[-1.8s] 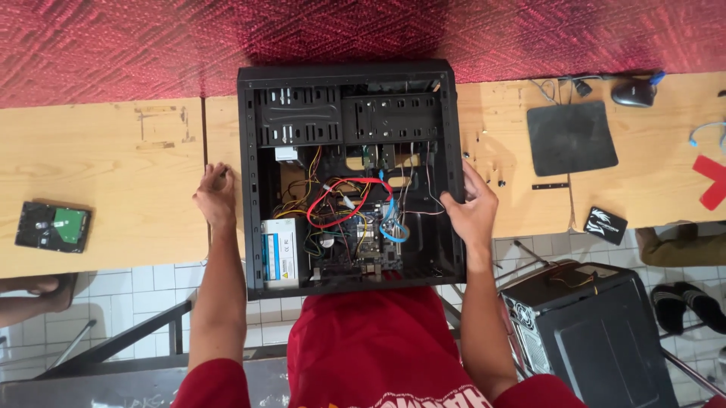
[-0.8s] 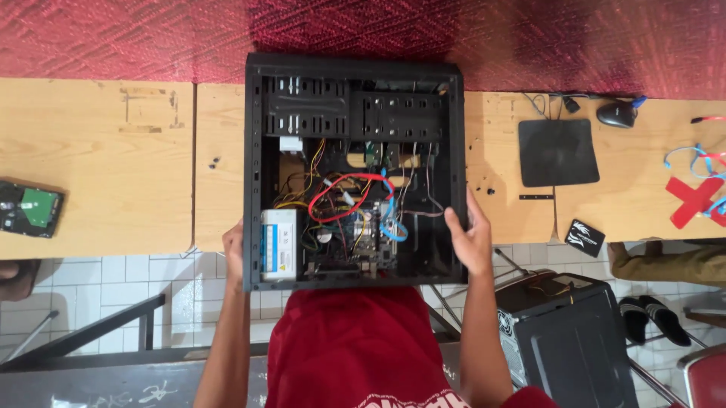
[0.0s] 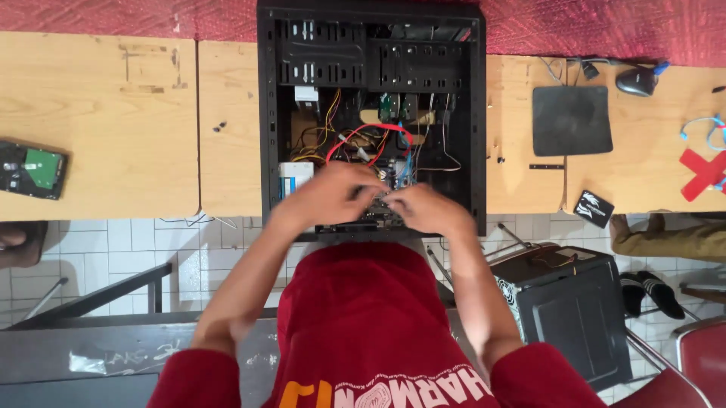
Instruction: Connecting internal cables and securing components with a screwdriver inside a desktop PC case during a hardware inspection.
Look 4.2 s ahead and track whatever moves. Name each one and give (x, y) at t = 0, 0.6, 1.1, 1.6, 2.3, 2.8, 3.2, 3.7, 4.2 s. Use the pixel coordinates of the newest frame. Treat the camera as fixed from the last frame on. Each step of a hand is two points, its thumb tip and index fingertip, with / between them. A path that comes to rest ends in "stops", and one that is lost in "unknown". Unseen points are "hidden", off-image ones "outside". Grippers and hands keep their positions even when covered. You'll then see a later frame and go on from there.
blue SATA cable: (405, 170) (411, 173) (401, 189) (401, 190) (401, 194) (404, 188) (409, 192) stops
left hand: (380, 189)/(392, 198) (365, 184)/(382, 171) (364, 182)/(372, 176) (372, 190)/(379, 168) (370, 196)/(380, 169) (372, 190)/(380, 167) (362, 170)/(367, 170) (353, 157)/(368, 154) (348, 162)/(357, 155)
right hand: (391, 205)/(383, 212) (415, 178)/(406, 176) (400, 175)/(391, 172) (399, 175)/(393, 173) (397, 181)/(392, 179) (394, 173)/(389, 164) (375, 173)/(377, 176) (376, 175)/(377, 171) (379, 171)/(376, 170)

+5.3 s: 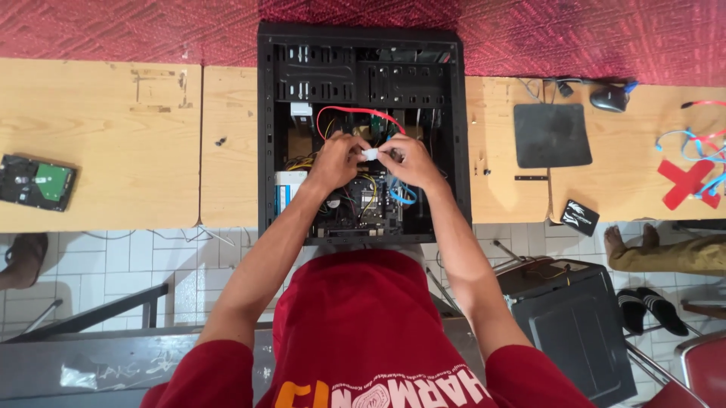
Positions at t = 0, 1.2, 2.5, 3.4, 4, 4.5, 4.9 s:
left hand: (364, 159)/(368, 152) (362, 164)/(372, 151) (369, 159)/(367, 146) (363, 164)/(367, 140) (364, 159)/(373, 125) (369, 159)/(376, 144) (364, 163)/(363, 162)
right hand: (380, 155)/(377, 151) (376, 160)/(366, 145) (388, 157)/(382, 145) (395, 149)/(391, 147) (375, 170)/(372, 161) (377, 159)/(372, 152) (379, 158)/(372, 151)

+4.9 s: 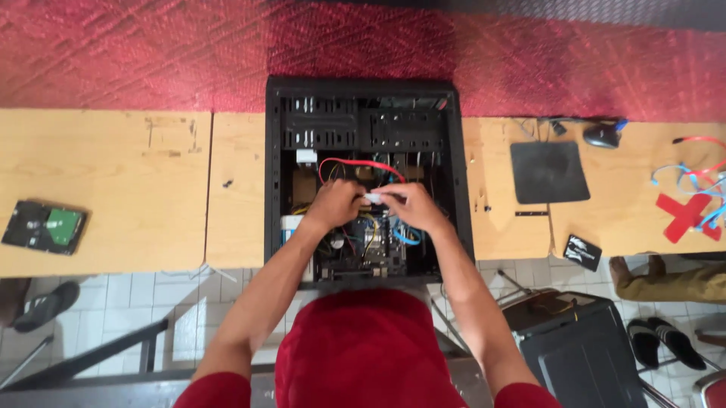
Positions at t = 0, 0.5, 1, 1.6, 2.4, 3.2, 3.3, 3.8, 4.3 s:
red SATA cable: (362, 162) (362, 162) (362, 162) (362, 162) (362, 162) (362, 162) (362, 162) (362, 162) (368, 214)
power cable with white connector: (373, 198) (372, 195) (372, 198) (372, 200) (354, 206) (356, 205) (356, 207) (361, 216) (359, 215)
left hand: (366, 203)/(364, 201) (368, 201)/(364, 199) (369, 208)/(368, 199) (369, 209)/(367, 208) (348, 213)/(343, 208) (357, 222)/(350, 185) (356, 221)/(346, 181) (370, 192)/(359, 189) (349, 196)/(363, 184)
right hand: (380, 199)/(374, 193) (382, 197)/(376, 202) (378, 202)/(373, 187) (374, 205)/(371, 192) (405, 219)/(401, 211) (368, 219)/(361, 208) (366, 224)/(357, 212) (392, 188)/(400, 165) (407, 224)/(402, 217)

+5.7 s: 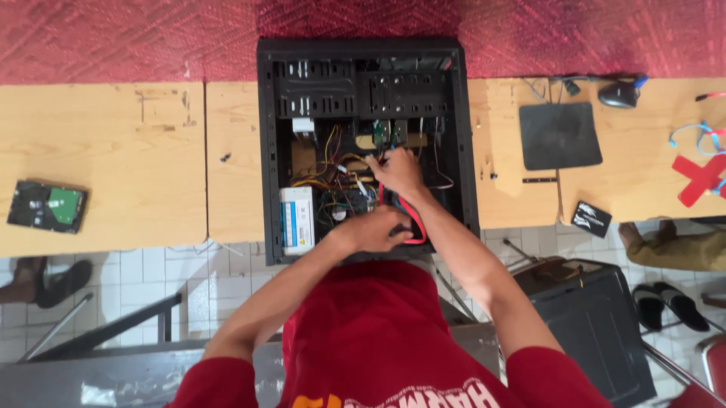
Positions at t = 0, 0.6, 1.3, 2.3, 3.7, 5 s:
red SATA cable: (406, 239) (388, 241) (378, 243) (375, 224) stops
screwdriver with black and green handle: hidden hidden hidden hidden (359, 121) (279, 67)
left hand: (410, 236)/(409, 233) (312, 140)/(307, 79) (301, 142)/(302, 84) (305, 143)/(300, 81) (312, 145)/(289, 82) (312, 142)/(292, 83)
right hand: (370, 162)/(377, 169) (368, 166)/(387, 171) (378, 181)/(380, 172) (467, 166)/(462, 167) (361, 126)/(357, 118) (288, 72)/(274, 71)

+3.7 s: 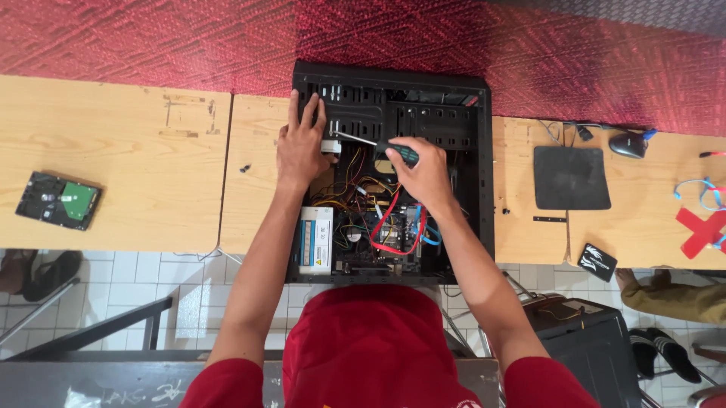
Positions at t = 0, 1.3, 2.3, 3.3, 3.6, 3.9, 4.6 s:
screwdriver with black and green handle: (388, 148) (321, 92) hidden (363, 61) (358, 65) (356, 64) (322, 47)
right hand: (389, 154)/(386, 146) (329, 97)/(316, 96) (319, 105)/(311, 99) (359, 58)/(359, 53) (355, 62)/(355, 56) (354, 62)/(353, 56) (328, 60)/(310, 45)

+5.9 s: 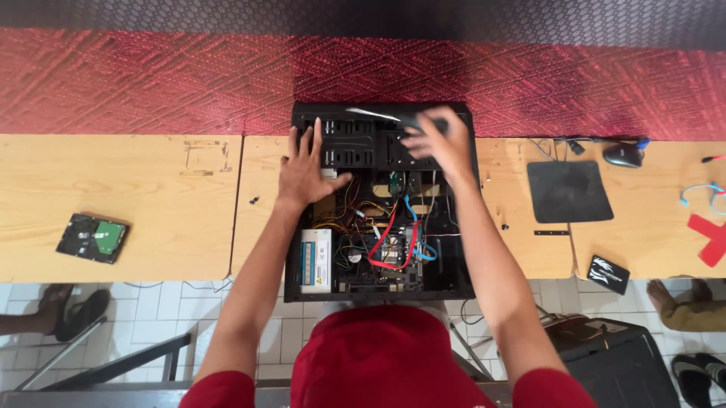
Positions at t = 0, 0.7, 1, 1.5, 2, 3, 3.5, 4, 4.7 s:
screwdriver with black and green handle: (406, 120) (448, 159) (448, 159) (446, 159) (447, 160) (471, 166) (440, 158) (436, 154) (429, 142)
left hand: (354, 181)/(317, 121) (345, 157)/(332, 132) (342, 155)/(330, 131) (342, 155)/(330, 131) (341, 155)/(330, 132) (418, 191)/(387, 177) (418, 190)/(398, 175) (417, 190)/(400, 175) (419, 187)/(391, 172)
right hand: (421, 114)/(426, 111) (452, 171)/(455, 165) (450, 172)/(454, 165) (449, 171)/(453, 165) (450, 171)/(454, 165) (487, 167)/(486, 164) (449, 149)/(458, 150) (439, 146)/(450, 145) (426, 136)/(438, 135)

